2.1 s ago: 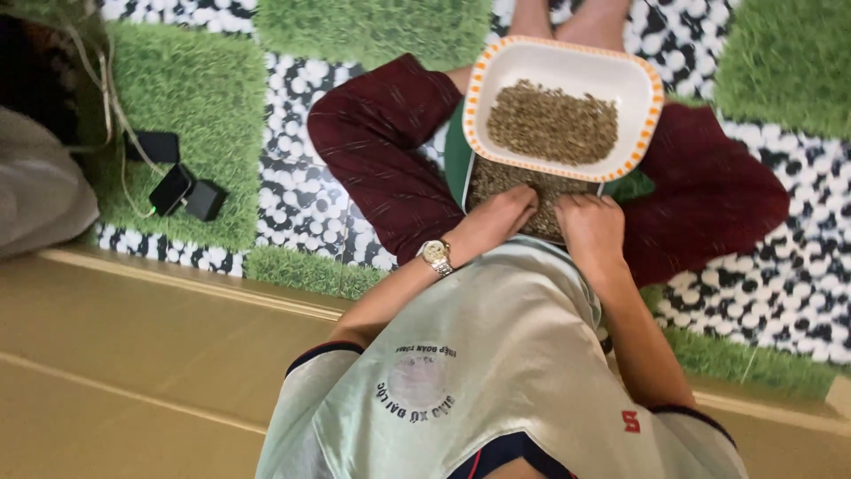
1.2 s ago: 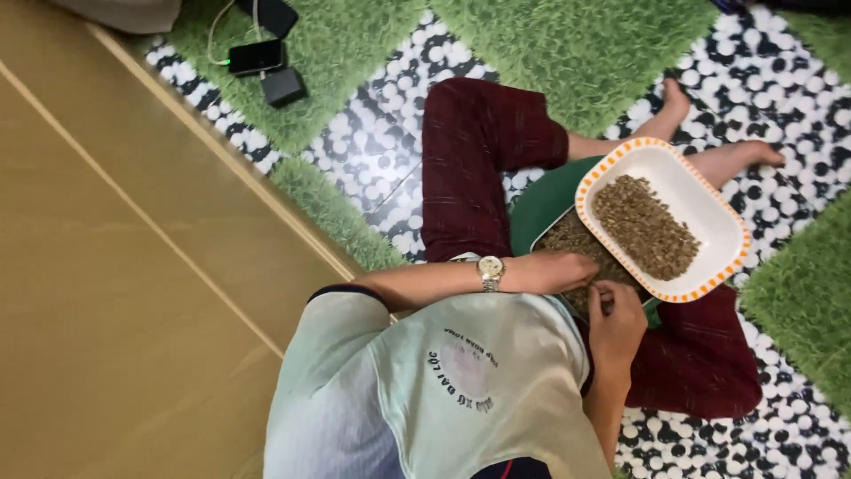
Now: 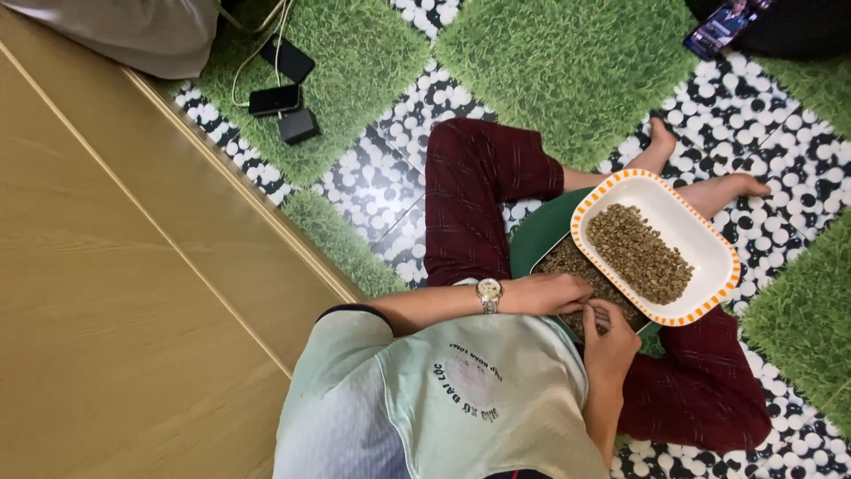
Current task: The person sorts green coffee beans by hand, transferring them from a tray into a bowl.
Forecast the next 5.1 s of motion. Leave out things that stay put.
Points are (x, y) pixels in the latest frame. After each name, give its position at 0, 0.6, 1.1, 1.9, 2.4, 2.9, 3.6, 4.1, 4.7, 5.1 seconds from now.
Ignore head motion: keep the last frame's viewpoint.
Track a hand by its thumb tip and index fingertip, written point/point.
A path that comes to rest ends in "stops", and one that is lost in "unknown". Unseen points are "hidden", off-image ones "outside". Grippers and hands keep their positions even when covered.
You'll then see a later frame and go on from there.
left hand: (578, 311)/(571, 304) (579, 311)/(572, 304) (580, 310)/(576, 303) (572, 275)/(569, 270) (646, 250)/(653, 240) (570, 303)/(575, 298) (566, 295)/(577, 291) (575, 296)/(586, 304) (639, 290)/(644, 294) (610, 275)/(623, 265)
right hand: (591, 309)/(594, 303) (591, 309)/(593, 304) (586, 309)/(594, 304) (592, 288)/(602, 289) (685, 300)/(701, 297) (597, 331)/(605, 321) (602, 316)/(610, 306) (601, 313)/(604, 308) (667, 310)/(675, 309) (607, 328)/(614, 321)

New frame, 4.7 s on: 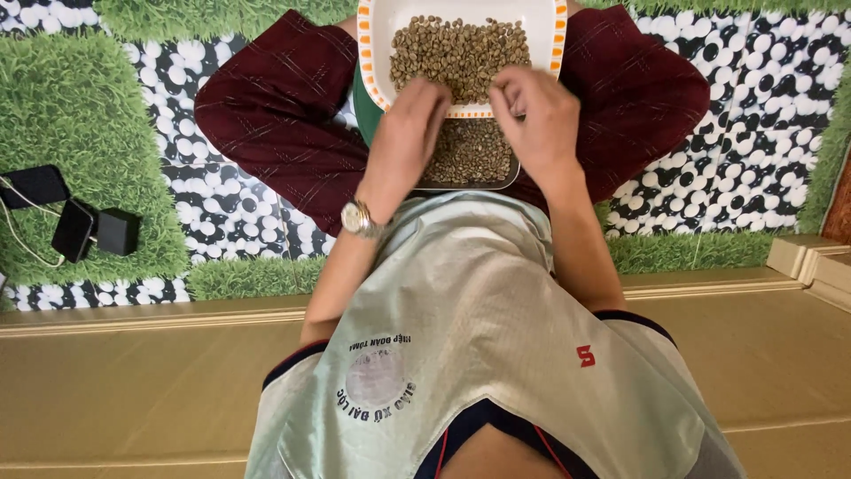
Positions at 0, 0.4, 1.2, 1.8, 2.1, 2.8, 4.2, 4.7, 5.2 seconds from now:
left hand: (446, 102)/(453, 100) (410, 114)/(406, 94) (439, 162)/(437, 126) (433, 153)/(437, 134) (423, 154)/(438, 140) (422, 157)/(433, 145) (419, 165)/(427, 146) (421, 161)/(426, 155) (438, 115)/(442, 108)
right hand: (496, 86)/(499, 80) (469, 155)/(467, 144) (454, 154)/(450, 130) (455, 148)/(455, 132) (458, 147)/(457, 137) (451, 150)/(455, 145) (450, 159)/(453, 154) (466, 150)/(473, 147) (480, 157)/(481, 146)

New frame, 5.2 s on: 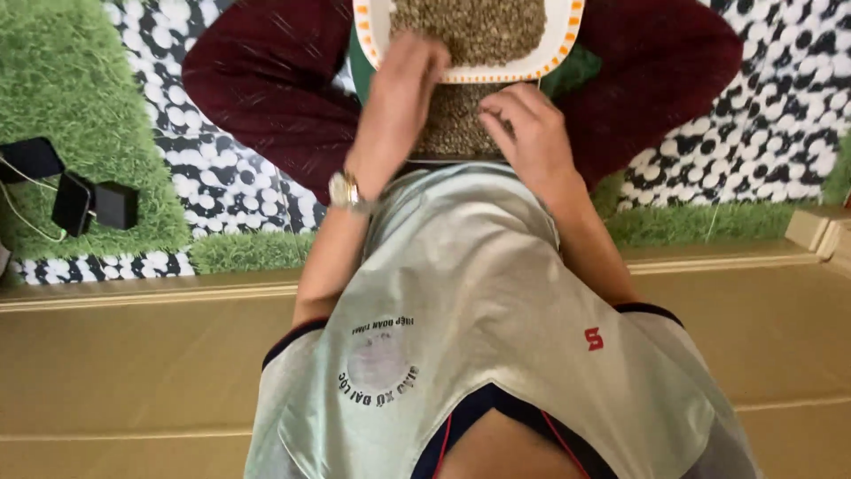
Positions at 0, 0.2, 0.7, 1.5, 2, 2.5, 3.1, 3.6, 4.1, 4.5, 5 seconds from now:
left hand: (439, 64)/(442, 55) (442, 41)/(440, 27) (437, 120)/(438, 106) (444, 120)/(446, 106) (456, 109)/(456, 123) (461, 109)/(464, 99) (434, 11)/outside (423, 65)/(419, 53) (420, 114)/(418, 91) (446, 120)/(446, 82) (460, 123)/(464, 97)
right hand: (484, 114)/(485, 101) (476, 124)/(478, 114) (460, 119)/(457, 98) (459, 115)/(459, 107) (471, 114)/(465, 114) (472, 106)/(472, 99) (522, 15)/(521, 10) (487, 117)/(483, 110) (465, 117)/(479, 81) (463, 120)/(467, 91) (469, 120)/(465, 109)

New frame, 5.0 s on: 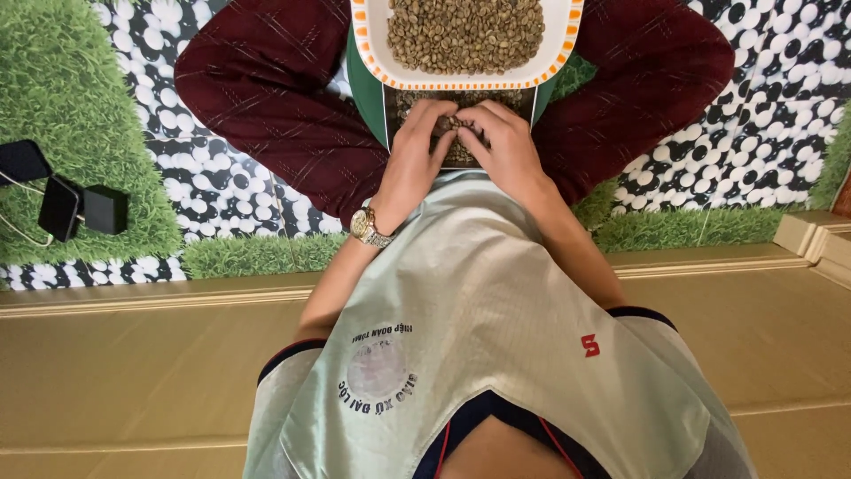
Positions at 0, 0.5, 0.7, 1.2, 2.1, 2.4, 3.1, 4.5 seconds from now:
left hand: (452, 130)/(456, 104) (453, 126)/(457, 105) (451, 125)/(454, 104) (446, 120)/(449, 106) (471, 23)/outside (483, 29)/outside (444, 128)/(447, 98) (430, 129)/(450, 100)
right hand: (461, 127)/(457, 116) (469, 123)/(456, 110) (470, 121)/(457, 108) (471, 117)/(457, 108) (499, 36)/(497, 5) (497, 29)/(493, 5) (466, 131)/(469, 114) (463, 120)/(463, 116)

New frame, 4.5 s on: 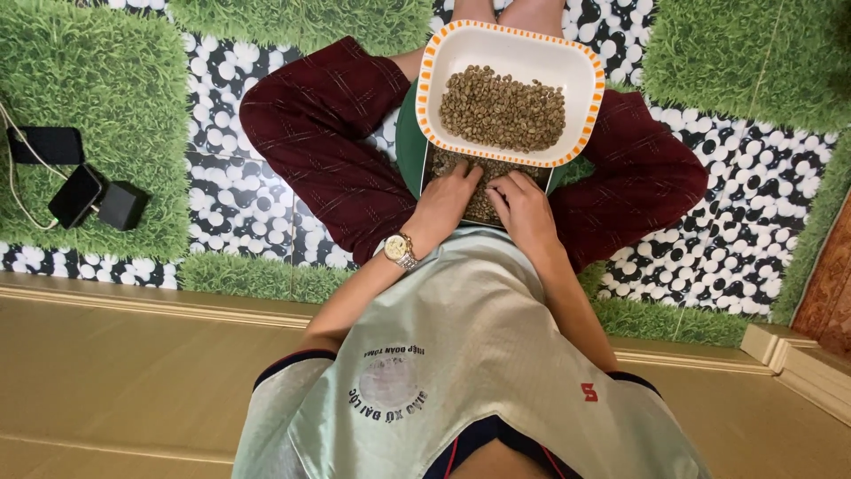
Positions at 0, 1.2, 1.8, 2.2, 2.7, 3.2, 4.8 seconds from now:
left hand: (456, 192)/(478, 171) (469, 199)/(469, 192) (460, 196)/(467, 190) (460, 191)/(467, 186) (472, 201)/(469, 199) (468, 185)/(468, 189) (490, 199)/(495, 171)
right hand: (491, 189)/(492, 186) (516, 133)/(522, 133) (471, 187)/(475, 195) (472, 189)/(473, 192) (514, 143)/(516, 139) (485, 180)/(489, 178) unknown

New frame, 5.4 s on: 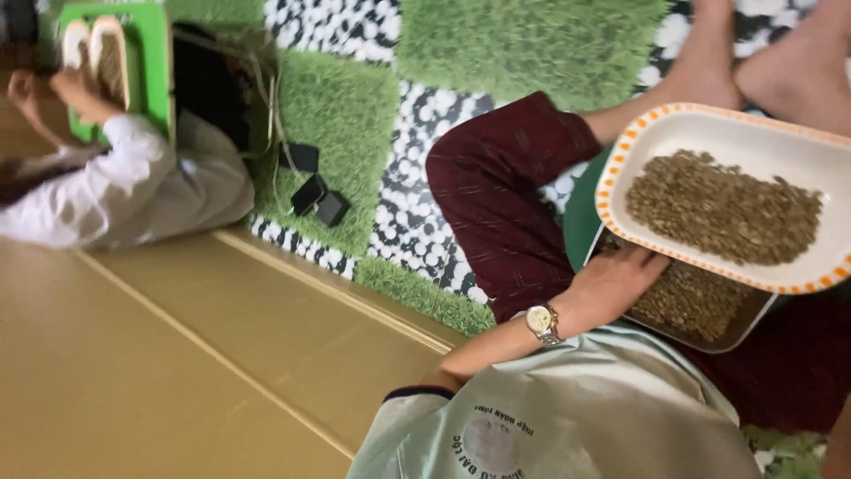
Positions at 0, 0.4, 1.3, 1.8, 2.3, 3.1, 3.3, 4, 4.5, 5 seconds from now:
left hand: (649, 268)/(663, 249) (631, 271)/(647, 259) (653, 280)/(659, 275) (702, 209)/(691, 188) (667, 281)/(681, 256) (645, 284)/(648, 277) (657, 284)/(664, 275) (647, 282)/(650, 276) (639, 276)/(633, 271) (646, 291)/(643, 286)

